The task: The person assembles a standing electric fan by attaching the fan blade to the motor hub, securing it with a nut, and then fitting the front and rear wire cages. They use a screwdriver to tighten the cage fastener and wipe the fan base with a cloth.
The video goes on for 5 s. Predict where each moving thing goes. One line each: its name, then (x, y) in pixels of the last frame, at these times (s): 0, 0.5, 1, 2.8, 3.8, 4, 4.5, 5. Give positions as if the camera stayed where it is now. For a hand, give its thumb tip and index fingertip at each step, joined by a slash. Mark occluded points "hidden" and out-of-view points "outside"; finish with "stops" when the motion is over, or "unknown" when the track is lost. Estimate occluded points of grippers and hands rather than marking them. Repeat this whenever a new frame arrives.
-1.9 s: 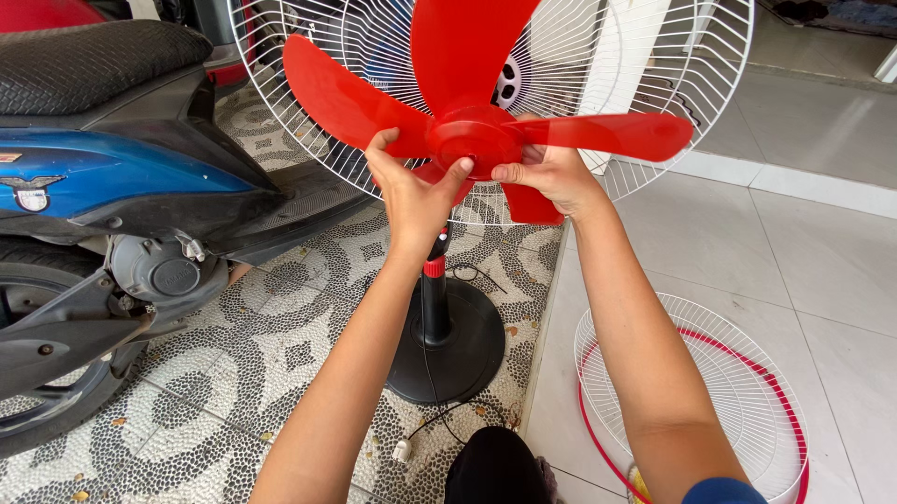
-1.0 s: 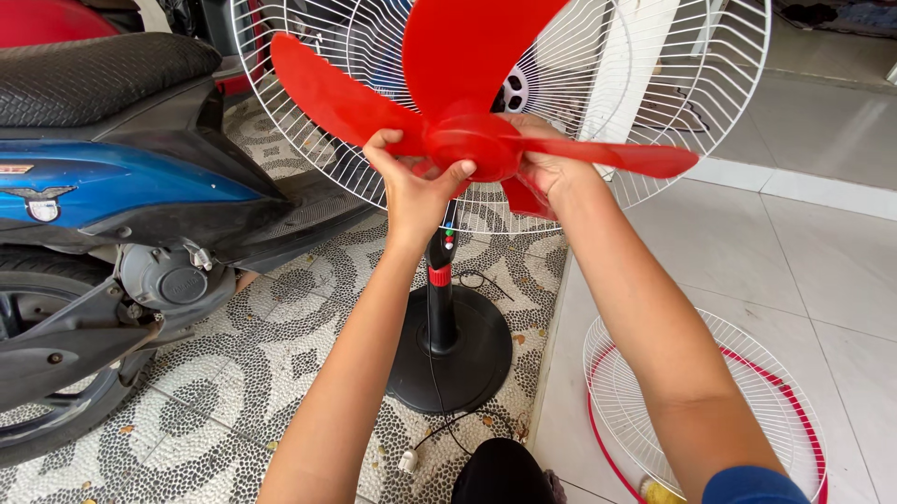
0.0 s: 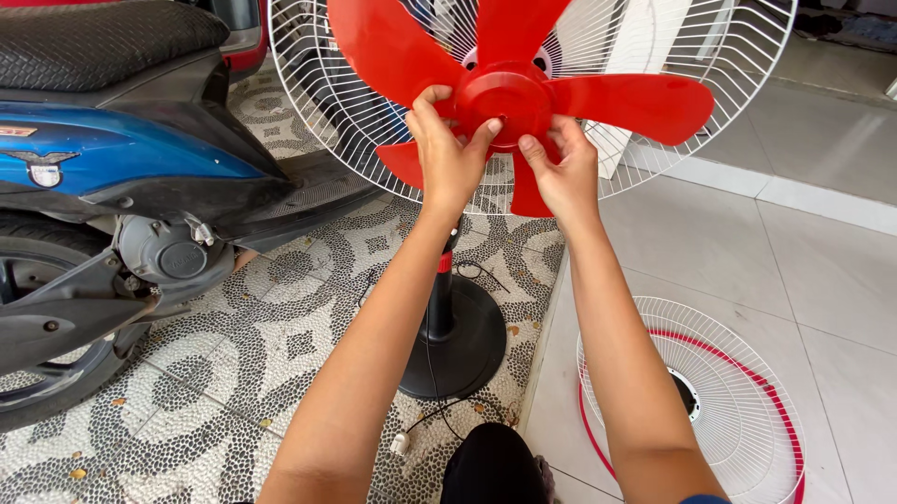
red five-blade fan propeller: (502, 105) (515, 141) (510, 230) (505, 119) (531, 102) (537, 104) (517, 99) (521, 113)
standing fan with white rear cage: (516, 59) (516, 59) (516, 59) (499, 57) (500, 47) (514, 44) (516, 39) (528, 50)
left hand: (498, 121)/(444, 89) (493, 163)/(457, 141) (471, 243)/(460, 242) outside outside outside outside outside/(355, 1)
right hand: (523, 137)/(537, 119) (528, 166)/(538, 135) (505, 235)/(532, 206) (501, 134)/(527, 126) (531, 122)/(543, 132) (535, 121)/(542, 142) (519, 118)/(509, 156) (484, 139)/(541, 115)

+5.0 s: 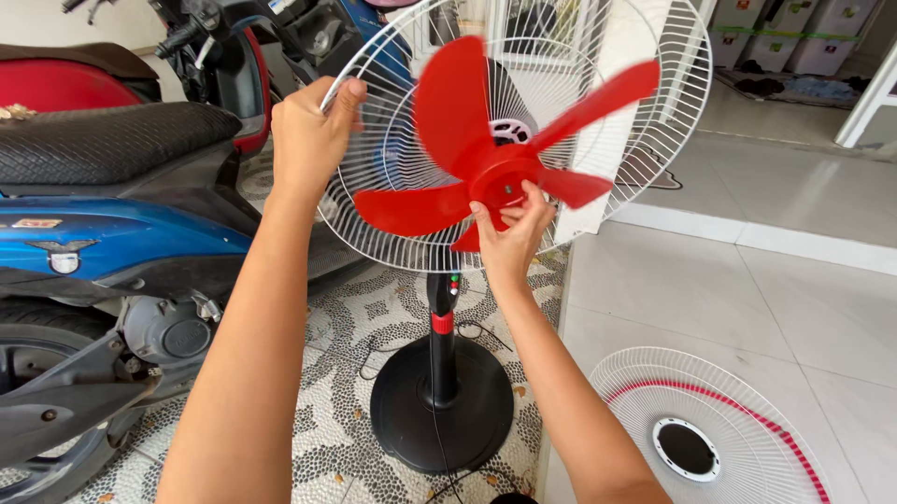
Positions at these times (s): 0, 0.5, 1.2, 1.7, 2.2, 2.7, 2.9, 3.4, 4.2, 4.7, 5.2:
red five-blade fan propeller: (506, 179) (501, 163) (476, 175) (472, 170) (476, 169) (484, 171) (483, 178) (471, 175) (478, 172) (476, 175) (482, 178)
left hand: (364, 77)/(356, 100) (340, 74)/(328, 85) (468, 181)/(478, 200) (468, 179)/(477, 194) (472, 184)/(478, 203) (468, 186)/(477, 206) (462, 182)/(460, 192) (470, 189)/(465, 191) (473, 184)/(478, 196) (461, 186)/(472, 189) (460, 185)/(471, 187)
right hand: (474, 204)/(525, 180) (484, 177)/(509, 173) (517, 198)/(517, 162) (492, 204)/(490, 179) (477, 200)/(481, 169) (490, 208)/(501, 174) (497, 218)/(511, 196) (498, 242)/(505, 231) (443, 271)/(445, 265) (439, 317)/(436, 312) (452, 300)/(459, 271)

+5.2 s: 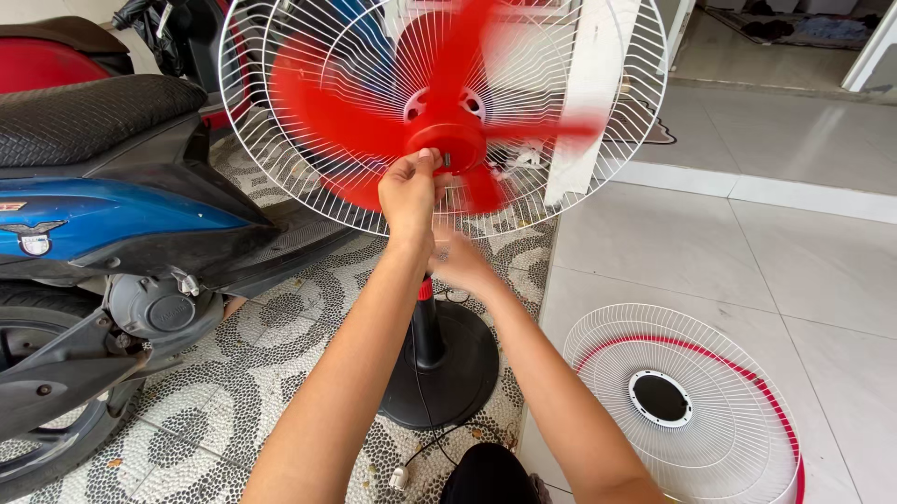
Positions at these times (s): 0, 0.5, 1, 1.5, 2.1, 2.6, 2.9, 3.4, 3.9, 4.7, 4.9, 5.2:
white front wire cage with black badge: (659, 398) (659, 398) (659, 398) (659, 398) (659, 398) (659, 398) (659, 398) (659, 398) (659, 398) (700, 356) (721, 360) (736, 367)
dark brown rag: hidden hidden hidden hidden (553, 491) outside outside outside outside stops
left hand: (425, 151)/(437, 152) (427, 152)/(440, 154) (427, 150)/(432, 145) (434, 162)/(441, 157) (553, 351)/(555, 352) (533, 450)/(524, 443) (546, 478)/(540, 469) (572, 486)/(566, 476) (581, 469)/(566, 452) outside/(732, 439) outside/(797, 482) outside/(650, 493)
right hand: (424, 269)/(431, 239) (431, 241)/(443, 217) (469, 185)/(495, 156) (440, 220)/(446, 196) (672, 495)/(668, 483) outside/(566, 474) (540, 501)/(542, 491) outside/(589, 503) (657, 444)/(635, 460) outside/(694, 495) outside/(704, 499) outside/(687, 470)

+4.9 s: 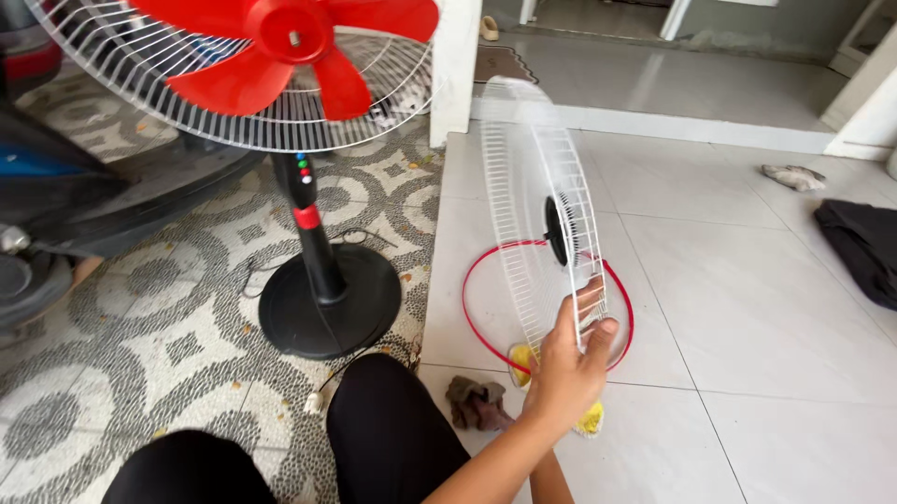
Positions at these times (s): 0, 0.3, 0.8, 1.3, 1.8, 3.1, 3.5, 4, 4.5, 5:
white front wire cage with black badge: (558, 230) (564, 228) (513, 191) (352, 115) (334, 116) (352, 96) (355, 92) (357, 102) (474, 200) (522, 216)
left hand: (619, 326)/(597, 286) (475, 345)/(494, 312) (264, 269)/(250, 232) (213, 187)/(160, 179) (213, 167)/(172, 158) (231, 147)/(190, 139) (231, 144)/(197, 140) (234, 154)/(205, 157) (316, 210)/(274, 195) (451, 245)/(397, 225)
right hand: (542, 372)/(563, 354) (561, 353)/(549, 333) (522, 275)/(508, 268) (424, 185)/(454, 173) (403, 166)/(438, 152) (409, 137)/(432, 117) (411, 135)/(435, 116) (413, 143)/(437, 124) (480, 239)/(484, 225) (578, 311)/(557, 317)

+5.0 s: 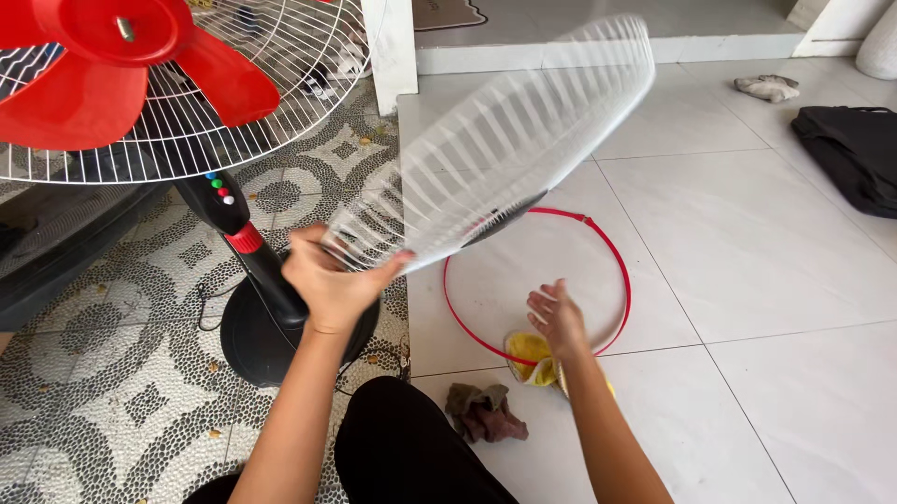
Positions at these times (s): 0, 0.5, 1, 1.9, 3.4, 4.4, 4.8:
white front wire cage with black badge: (491, 196) (481, 285) (456, 269) (398, 261) (407, 348) (433, 374) (427, 378)
red plastic rim ring: (537, 287) (537, 287) (537, 287) (550, 252) (375, 470) (403, 352) (443, 400)
left hand: (411, 253)/(337, 239) (478, 355)/(472, 324) (339, 295)/(325, 299) (276, 331)/(284, 316) (246, 445)/(274, 407) (259, 439)/(293, 410) (213, 453)/(279, 408)
right hand: (563, 279)/(540, 285) (598, 312)/(597, 306) (579, 312)/(586, 295) (640, 250)/(652, 243) (584, 265)/(581, 257) (559, 296)/(547, 284) (587, 289)/(569, 280)

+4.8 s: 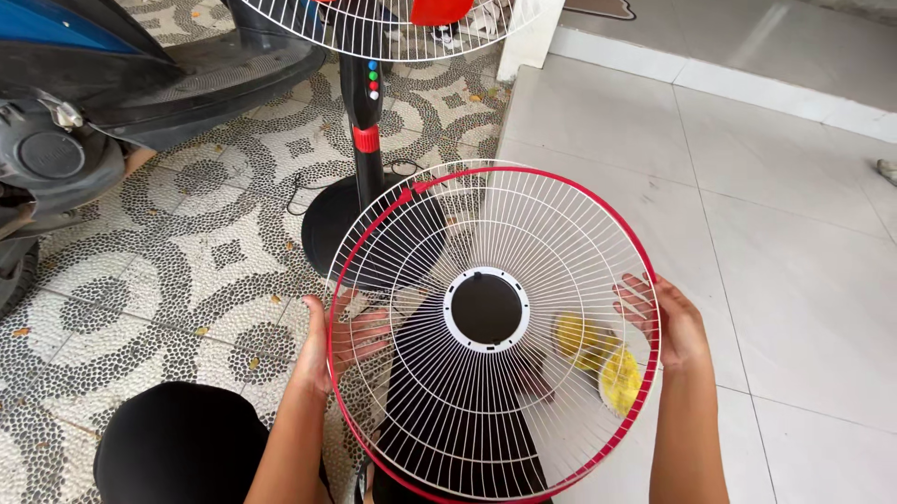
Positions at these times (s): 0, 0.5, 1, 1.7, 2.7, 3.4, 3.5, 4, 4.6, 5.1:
white front wire cage with black badge: (486, 308) (434, 290) (394, 317) (394, 331) (393, 338) stops
red plastic rim ring: (493, 333) (448, 316) (402, 335) (395, 332) (397, 339) (396, 353) (396, 354) (398, 351) stops
left hand: (307, 292)/(356, 287) (290, 286)/(255, 257) (208, 317)/(220, 319) (214, 294)/(202, 304) (282, 189)/(272, 194) (284, 204)/(270, 214) (284, 205)/(271, 218) (287, 196)/(271, 204) (287, 195)/(271, 207) (289, 208)/(272, 207)
right hand: (660, 285)/(643, 275) (596, 249)/(587, 246) (545, 243)/(538, 241) (541, 252)/(541, 245) (530, 258)/(528, 254) (520, 254)/(522, 253) (519, 256)/(521, 255) (520, 254)/(521, 251) (527, 251)/(528, 251) (528, 264)/(532, 258)

